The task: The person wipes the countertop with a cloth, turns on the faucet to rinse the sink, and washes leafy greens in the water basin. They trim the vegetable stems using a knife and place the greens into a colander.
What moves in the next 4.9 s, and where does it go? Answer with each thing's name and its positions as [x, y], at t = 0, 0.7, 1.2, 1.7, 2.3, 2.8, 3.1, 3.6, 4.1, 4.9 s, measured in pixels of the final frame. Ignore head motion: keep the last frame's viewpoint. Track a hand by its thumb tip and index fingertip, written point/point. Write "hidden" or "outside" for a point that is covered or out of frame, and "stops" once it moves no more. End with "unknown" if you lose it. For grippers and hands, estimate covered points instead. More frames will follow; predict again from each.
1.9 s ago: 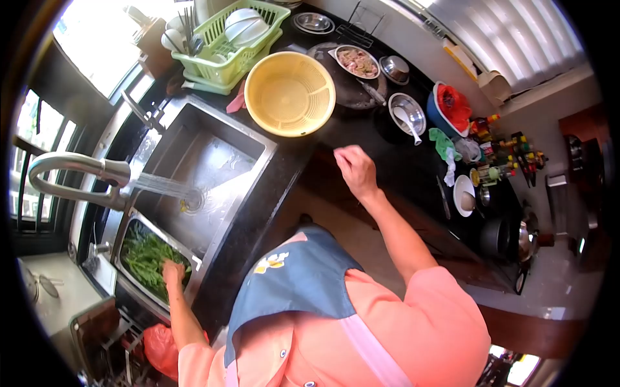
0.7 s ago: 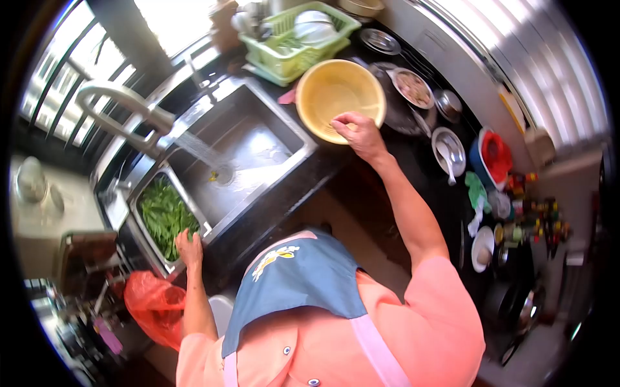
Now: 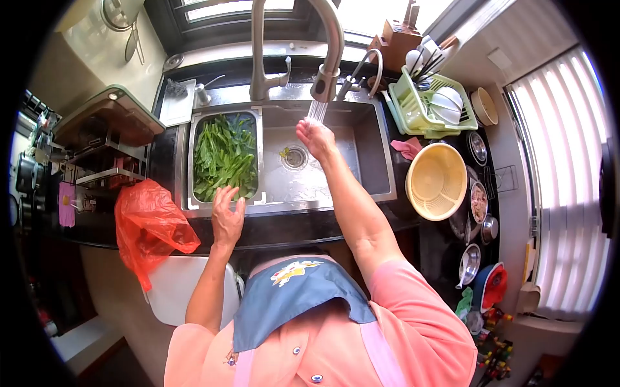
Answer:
small steel knife: [435, 337] [435, 337] [435, 337] [443, 318] [375, 223] [385, 204] stops
faucet lever handle: [283, 76] [271, 69] [264, 64] [273, 69] [283, 75] stops
left hand: [241, 199]/[236, 189] [289, 89]/[292, 75] [270, 83]/[280, 65] [280, 131]/[280, 110] [245, 176]/[232, 150] [231, 158]/[225, 156] [219, 157]/[210, 155] [229, 138]/[206, 129] [229, 142]/[205, 135] [222, 148]/[202, 143]
right hand: [304, 132]/[302, 134] [416, 250]/[419, 245] [427, 338]/[433, 337] [436, 324]/[441, 322] [375, 239]/[380, 221] [383, 216]/[386, 203] [382, 217]/[387, 201] [238, 147]/[251, 140] [230, 146]/[246, 140] [228, 139]/[239, 132]

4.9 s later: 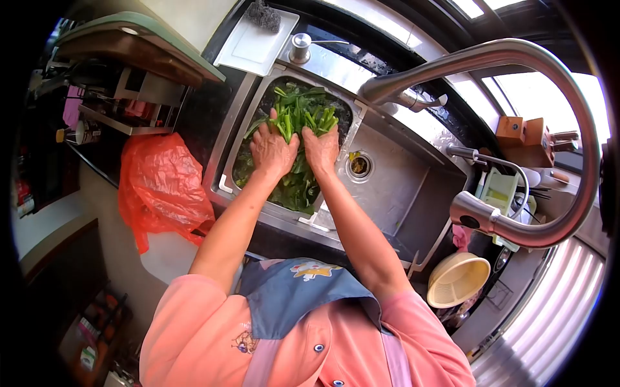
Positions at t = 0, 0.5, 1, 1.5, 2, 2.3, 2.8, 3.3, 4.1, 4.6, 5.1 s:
bunch of leafy greens: [295, 126] [303, 120] [309, 160] [295, 197] [287, 216] [301, 213] [303, 218] [310, 217] [329, 220] [401, 268] [460, 297]
left hand: [293, 137]/[269, 113] [297, 136]/[282, 117] [296, 163]/[306, 142] [286, 191]/[303, 178] [278, 203]/[303, 193] [299, 209]/[311, 192] [294, 212]/[300, 196] [301, 216]/[300, 196] [294, 209]/[306, 199] [286, 182]/[287, 173] [287, 192]/[283, 178]
right hand: [307, 128]/[324, 122] [309, 130]/[323, 122] [301, 156]/[315, 129] [299, 207]/[311, 167] [304, 219]/[305, 189] [303, 213]/[310, 187] [304, 217]/[315, 193] [307, 208]/[318, 187] [348, 203]/[350, 190] [423, 250]/[423, 235] [472, 284]/[476, 278]

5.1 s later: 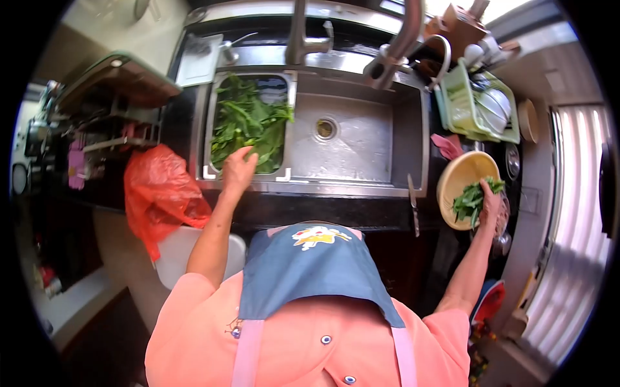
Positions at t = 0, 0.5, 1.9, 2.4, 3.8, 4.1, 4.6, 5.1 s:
bunch of leafy greens: [476, 199] [459, 197] stops
bunch of leafy greens: hidden hidden [249, 107] [230, 106] [241, 136] [245, 137] [240, 133] [246, 132]
left hand: [252, 154]/[248, 146] [246, 143]/[241, 139] [249, 114]/[236, 105] [236, 107]/[227, 97] [232, 132]/[232, 121] [238, 133]/[236, 127] [224, 125]/[222, 121] [226, 115]/[238, 118]
right hand: [480, 180]/[483, 175] [479, 174]/[498, 166] [257, 102]/[263, 94] [240, 93]/[241, 87] [239, 118]/[240, 116] [246, 119]/[249, 116] stops

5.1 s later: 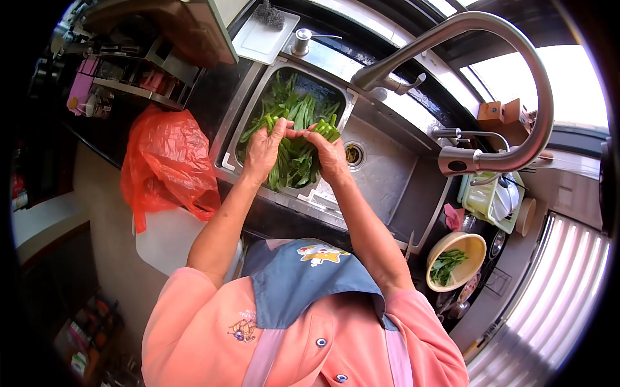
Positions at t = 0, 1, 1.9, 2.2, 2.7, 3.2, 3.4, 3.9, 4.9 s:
bunch of leafy greens: [295, 145] [299, 137] [425, 203] [463, 266] [447, 261] stops
left hand: [284, 120]/[291, 124] [278, 126]/[276, 122] [284, 151]/[276, 143] [286, 152]/[277, 141] [283, 143]/[272, 139] [312, 120]/[291, 91] [292, 123]/[273, 103] [288, 102]/[288, 108] [277, 137]/[278, 129]
right hand: [305, 132]/[306, 128] [292, 130]/[299, 124] [450, 204]/[449, 195] [481, 270]/[479, 265] [455, 257]/[464, 257] [369, 193]/[379, 174] [313, 132]/[326, 124] [299, 101]/[307, 102] [316, 107]/[314, 103]

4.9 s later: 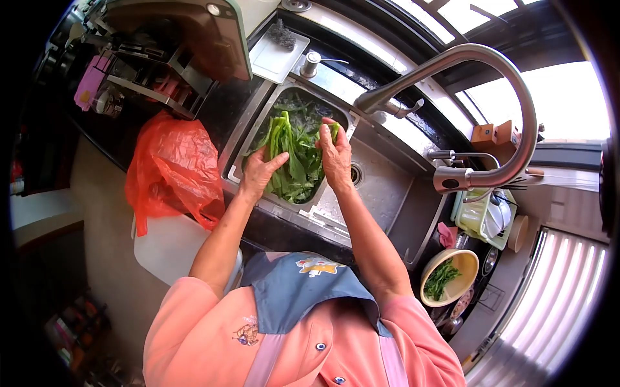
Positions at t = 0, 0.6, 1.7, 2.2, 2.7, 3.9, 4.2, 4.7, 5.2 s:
bunch of leafy greens: [295, 150] [300, 150] [330, 138] [326, 163] [297, 187] [297, 155] [294, 159] [304, 163] [307, 165]
left hand: [285, 153]/[286, 146] [281, 157]/[280, 136] [306, 171]/[308, 166] [290, 109]/[278, 115] [260, 109]/[254, 108] [280, 144]/[271, 148] [291, 138]/[290, 141] [283, 146]/[284, 148] [298, 147]/[297, 148]
right hand: [324, 127]/[321, 124] [294, 135]/[303, 137] [352, 122]/[351, 113] [345, 138]/[341, 130] [270, 190]/[266, 184] [311, 133]/[312, 134] [302, 142]/[304, 131] [334, 136]/[332, 144] [309, 145]/[311, 153]

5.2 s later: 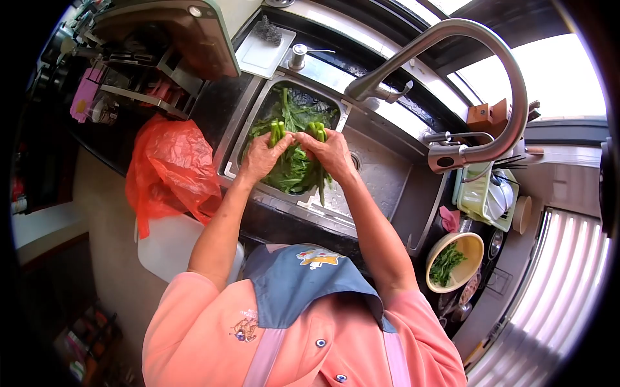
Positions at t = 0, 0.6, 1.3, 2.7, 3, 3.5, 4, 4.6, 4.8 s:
bunch of leafy greens: [299, 155] [292, 163] [307, 158] [448, 260] [455, 267] stops
left hand: [289, 136]/[289, 139] [280, 129]/[289, 131] [312, 176]/[307, 158] [283, 176]/[282, 168] [301, 173]/[300, 152] [280, 164]/[279, 150] [290, 162]/[295, 146] [283, 162]/[282, 155] [278, 149]/[266, 140]
right hand: [299, 134]/[303, 142] [289, 133]/[289, 133] [300, 143]/[306, 130] [473, 252]/[479, 260] [483, 242]/[493, 240] [396, 238]/[406, 226] [391, 245]/[399, 236] [402, 278]/[409, 269] [403, 274]/[409, 268]

